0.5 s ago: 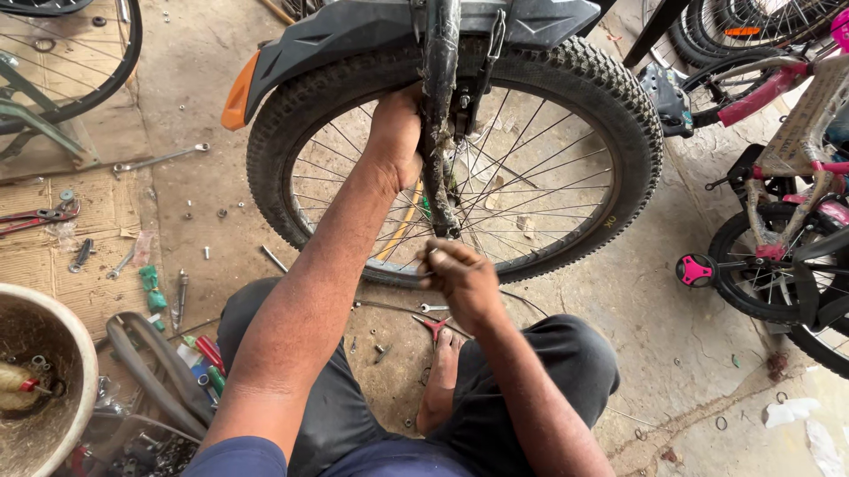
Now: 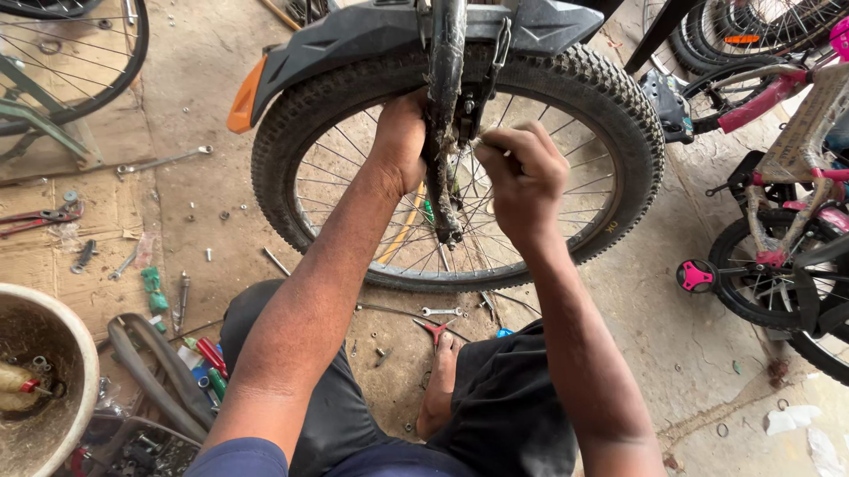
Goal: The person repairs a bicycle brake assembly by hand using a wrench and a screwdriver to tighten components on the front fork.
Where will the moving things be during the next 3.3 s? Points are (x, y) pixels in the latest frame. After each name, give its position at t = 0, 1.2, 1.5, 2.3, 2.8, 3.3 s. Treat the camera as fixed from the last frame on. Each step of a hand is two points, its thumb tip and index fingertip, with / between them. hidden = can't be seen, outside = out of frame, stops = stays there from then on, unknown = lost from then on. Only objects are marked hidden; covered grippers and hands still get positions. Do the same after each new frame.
small metal bolt: (476, 140) (527, 155) hidden hidden hidden hidden
right hand: (481, 144)/(486, 139) (509, 112)/(511, 116) (467, 111)/(469, 113) (471, 106)/(474, 102) (462, 113)/(471, 97) (404, 342)/(393, 336)

